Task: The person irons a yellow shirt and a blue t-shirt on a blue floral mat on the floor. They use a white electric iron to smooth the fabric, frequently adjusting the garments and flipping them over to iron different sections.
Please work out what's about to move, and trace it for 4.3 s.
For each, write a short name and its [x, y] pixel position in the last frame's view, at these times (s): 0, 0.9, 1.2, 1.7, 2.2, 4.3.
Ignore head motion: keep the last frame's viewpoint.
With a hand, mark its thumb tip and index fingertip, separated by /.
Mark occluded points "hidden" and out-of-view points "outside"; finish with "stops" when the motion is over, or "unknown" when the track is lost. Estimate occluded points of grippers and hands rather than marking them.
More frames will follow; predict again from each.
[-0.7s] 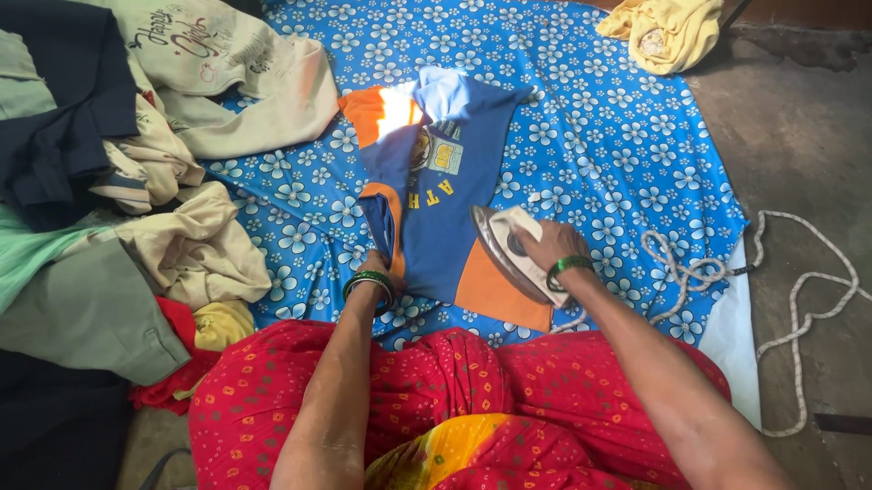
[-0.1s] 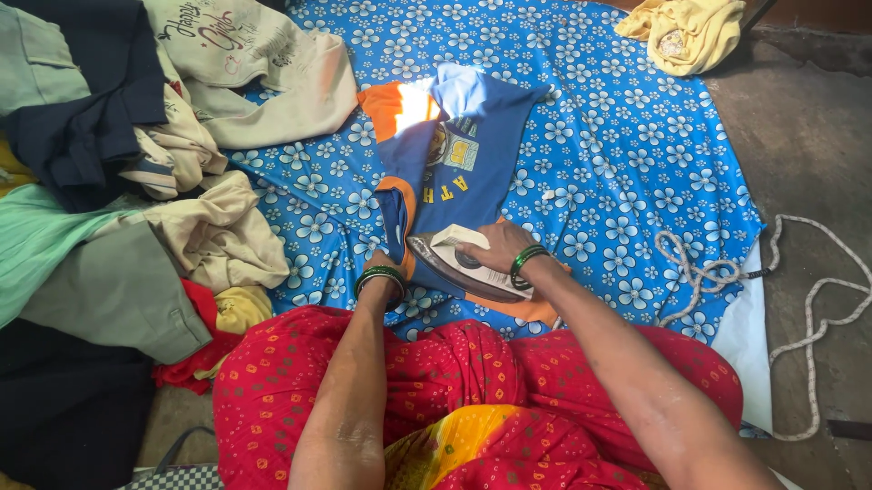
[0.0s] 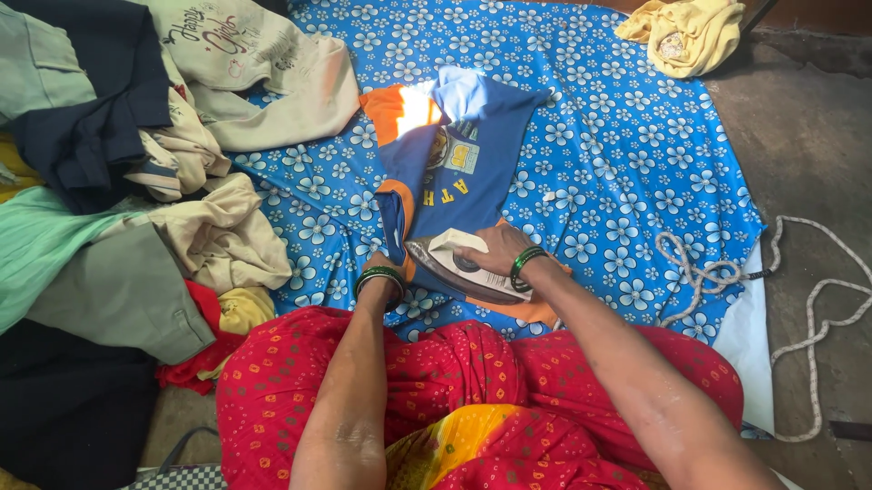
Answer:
white electric iron: [467, 267] [555, 276] [595, 256] [632, 262] stops
blue t-shirt with orange sleeves: [454, 186] [458, 188] [465, 187] [480, 191] [490, 218] [30, 318]
left hand: [399, 271]/[386, 267] [418, 277]/[391, 263] [427, 265]/[407, 265] [490, 298]/[489, 286] [476, 258]/[475, 289] outside
right hand: [457, 254]/[479, 252] [550, 258]/[569, 260] [601, 226]/[620, 243] [567, 235]/[587, 217] [513, 301]/[507, 292] [239, 296]/[255, 285]

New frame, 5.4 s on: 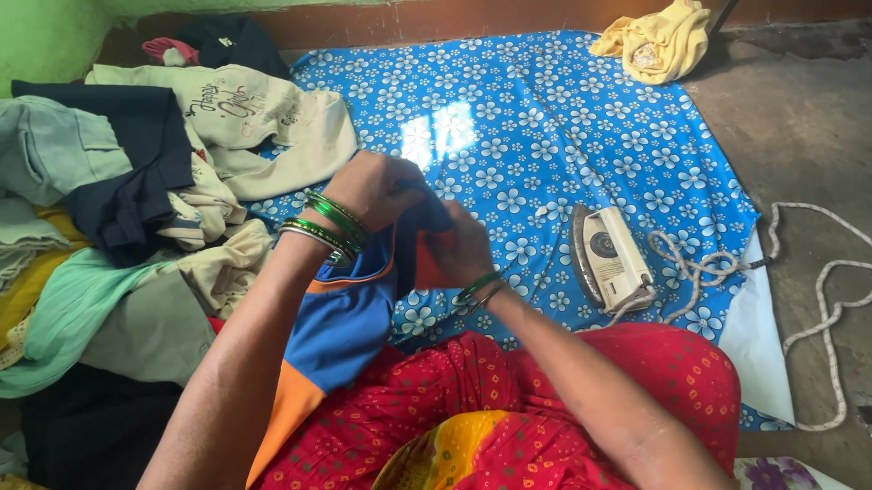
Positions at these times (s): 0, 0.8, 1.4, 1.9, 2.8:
blue t-shirt with orange sleeves: [347, 306] [376, 289] [362, 303] [381, 246] [449, 264]
left hand: [417, 193]/[421, 185] [418, 226]/[397, 192] [339, 324]/[346, 302] [388, 233]/[368, 227] [387, 230]/[391, 228]
right hand: [422, 239]/[431, 212] [531, 279]/[548, 255] [509, 282]/[505, 276] [540, 238]/[539, 235] [674, 192]/[663, 183]

